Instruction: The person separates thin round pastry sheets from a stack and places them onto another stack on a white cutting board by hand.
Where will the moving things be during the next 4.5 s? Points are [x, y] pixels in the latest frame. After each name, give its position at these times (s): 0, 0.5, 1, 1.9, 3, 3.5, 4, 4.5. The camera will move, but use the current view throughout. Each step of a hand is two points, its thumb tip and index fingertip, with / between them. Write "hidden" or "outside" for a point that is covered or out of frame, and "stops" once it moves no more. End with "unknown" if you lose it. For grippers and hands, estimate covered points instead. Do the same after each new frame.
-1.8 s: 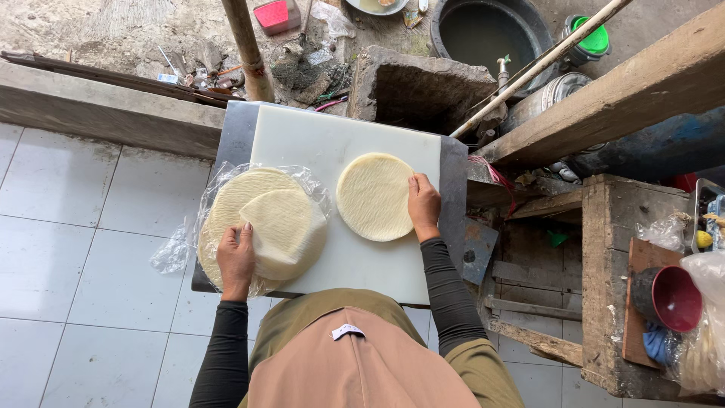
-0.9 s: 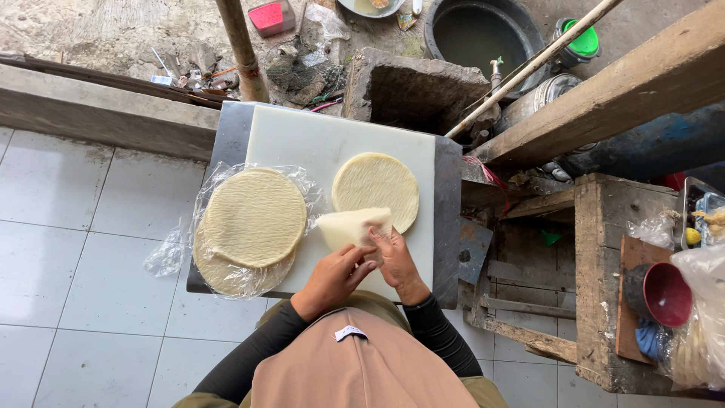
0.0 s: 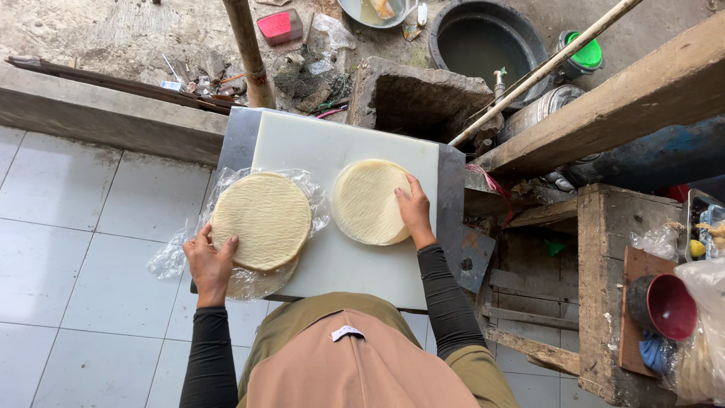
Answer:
small stack of round pastry sheets: [262, 220] [261, 218] [275, 212] [340, 203] [346, 257] [345, 260] [343, 254] [339, 256]
clear plastic wrap: [238, 274] [238, 274] [238, 274] [265, 227] [256, 235] stops
left hand: [235, 237]/[209, 226] [217, 233]/[209, 228] [239, 227]/[235, 223] [254, 230]/[253, 222] [347, 261]/[341, 241] [348, 265]/[338, 246] [329, 259]/[326, 256] [337, 262]/[327, 250]
right hand: [396, 188]/[404, 172] [403, 192]/[413, 177] [369, 208]/[376, 191] [361, 217]/[362, 211] [360, 253]/[355, 246] [354, 262]/[347, 260] [362, 251]/[357, 251] [347, 263]/[343, 257]

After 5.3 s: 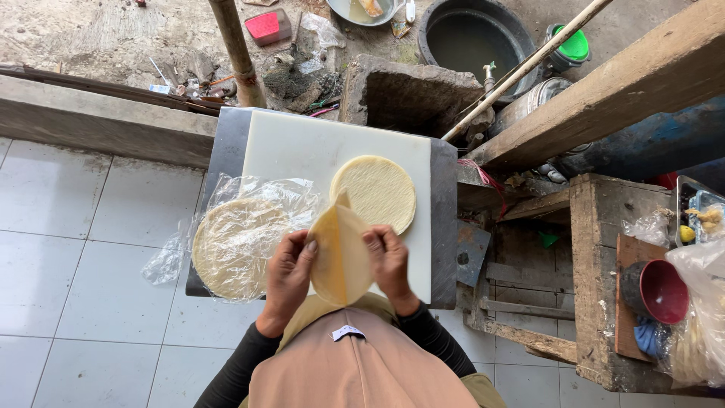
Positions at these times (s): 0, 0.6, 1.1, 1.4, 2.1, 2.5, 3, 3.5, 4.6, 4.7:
small stack of round pastry sheets: [333, 252] [293, 232] [280, 230] stops
thin round pastry sheet: [357, 252] [390, 232] [431, 229] [480, 168] [332, 254] [366, 235] [363, 248] [341, 225] [334, 225] [333, 225]
left hand: [316, 247]/[316, 234] [236, 226]/[238, 217] [236, 227]/[237, 222] [248, 229]/[244, 216] [283, 223]/[320, 222] [312, 236]/[333, 238] [352, 260]/[352, 240] [362, 261]/[362, 246] [350, 263]/[347, 258] [350, 262]/[347, 258]
right hand: [365, 237]/[364, 238] [442, 220]/[437, 221] [477, 208]/[471, 210] [436, 198]/[432, 199] [383, 248]/[378, 240] [407, 219]/[412, 202] [376, 232]/[378, 228] [372, 240]/[375, 235] [360, 258]/[359, 259] [359, 258]/[359, 258]

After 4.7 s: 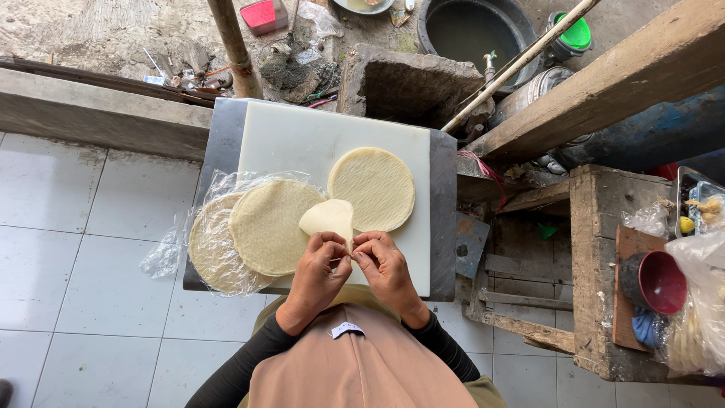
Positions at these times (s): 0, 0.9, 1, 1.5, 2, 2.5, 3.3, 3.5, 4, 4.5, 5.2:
thin round pastry sheet: [330, 221] [325, 221] [331, 224] [329, 223] [353, 236] [339, 220] [377, 239] [380, 244] [383, 244] [364, 232] [376, 227]
thin round pastry sheet: hidden hidden hidden hidden [328, 226] [327, 211] [311, 238] [305, 244] [302, 249] [306, 232] [311, 222]
left hand: [347, 258]/[344, 254] [348, 257]/[346, 256] [347, 257]/[346, 258] [352, 248]/[344, 247] [325, 228]/[323, 223] [347, 229]/[346, 230] [275, 211]/[287, 219] [262, 211]/[272, 219] [260, 220]/[268, 227] [292, 238]/[287, 225] [281, 225]/[288, 222]
right hand: [356, 254]/[357, 254] [355, 248]/[353, 244] [360, 242]/[358, 242] [353, 246]/[352, 243] [369, 235]/[366, 235] [352, 241]/[356, 239] [413, 216]/[408, 217] [422, 215]/[416, 217] [426, 211]/[421, 211] [391, 224]/[389, 217] [410, 221]/[409, 217]

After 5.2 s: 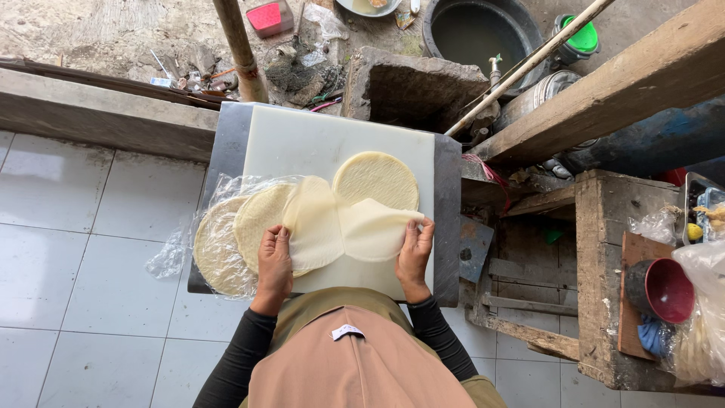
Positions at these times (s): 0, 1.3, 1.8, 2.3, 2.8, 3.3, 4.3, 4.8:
thin round pastry sheet: [377, 229] [378, 193] [371, 196] [367, 198] [369, 198] stops
thin round pastry sheet: [313, 224] [277, 253] [278, 254] [276, 254] [279, 253] [307, 248] [373, 197] [381, 168]
left hand: [283, 228]/[290, 225] [247, 249]/[253, 245] [249, 248]/[256, 246] [252, 247]/[259, 245] [250, 248]/[258, 247] [294, 247]/[310, 252] [343, 182]/[339, 184] [338, 177]/[338, 175]
right hand: [412, 223]/[411, 219] [355, 212]/[356, 204] [357, 221]/[349, 213] [368, 195]/[374, 184] [389, 169]/[390, 164] [358, 214]/[353, 192] [401, 184]/[402, 189] [415, 194]/[417, 186]

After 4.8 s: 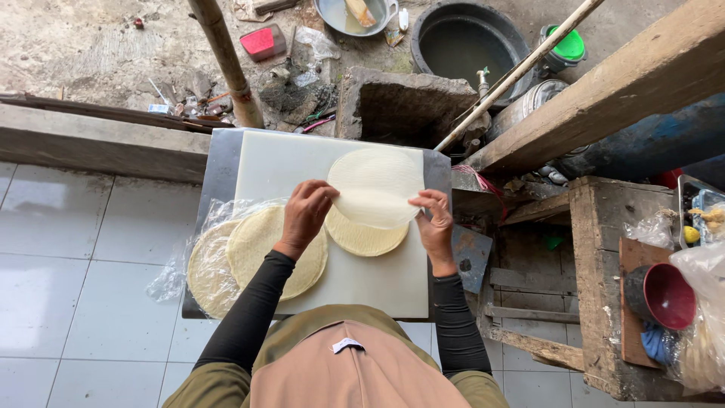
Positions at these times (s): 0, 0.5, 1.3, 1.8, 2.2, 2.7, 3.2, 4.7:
small stack of round pastry sheets: [267, 243] [267, 243] [267, 243] [267, 243] [276, 255] [275, 277] [295, 307] [311, 281]
thin round pastry sheet: [375, 187] [365, 210] [366, 213] stops
left hand: [332, 196]/[333, 195] [329, 219]/[327, 215] [332, 198]/[329, 199] [322, 203]/[317, 197] [240, 259]/[224, 251] [264, 253]/[269, 255] [310, 268]/[318, 265] [344, 290]/[333, 282]
right hand: [410, 210]/[411, 203] [400, 227]/[397, 219] [401, 193]/[404, 194] [399, 200]/[411, 191] [386, 240]/[389, 235] [320, 273]/[319, 263] [319, 286]/[322, 268] [348, 274]/[346, 278]

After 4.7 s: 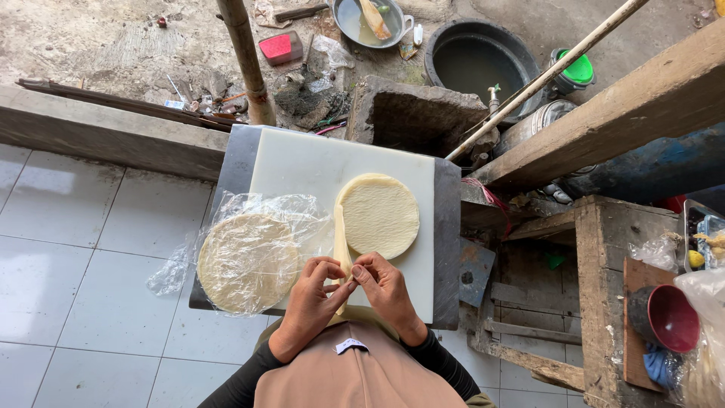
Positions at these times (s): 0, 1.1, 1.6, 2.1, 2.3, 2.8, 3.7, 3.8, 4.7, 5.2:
small stack of round pastry sheets: [341, 252] [338, 260] [342, 257] [343, 259] [342, 259] [342, 262] [342, 258] [339, 257] [354, 270] [351, 256]
left hand: [353, 284]/[342, 276] [335, 273]/[333, 277] [343, 277]/[340, 279] [342, 276]/[342, 279] [340, 271]/[338, 276] [337, 270]/[336, 276] [332, 262]/[330, 266] [332, 259]/[325, 254] [354, 263]/[346, 267] [333, 265]/[322, 273]
right hand: [358, 269]/[355, 272] [347, 275]/[348, 279] [351, 268]/[351, 269] [355, 265]/[352, 269] [350, 270]/[347, 276] [357, 258]/[355, 263] [354, 255]/[358, 257] [346, 261]/[347, 256] [351, 246]/[356, 244] [386, 226]/[387, 229]

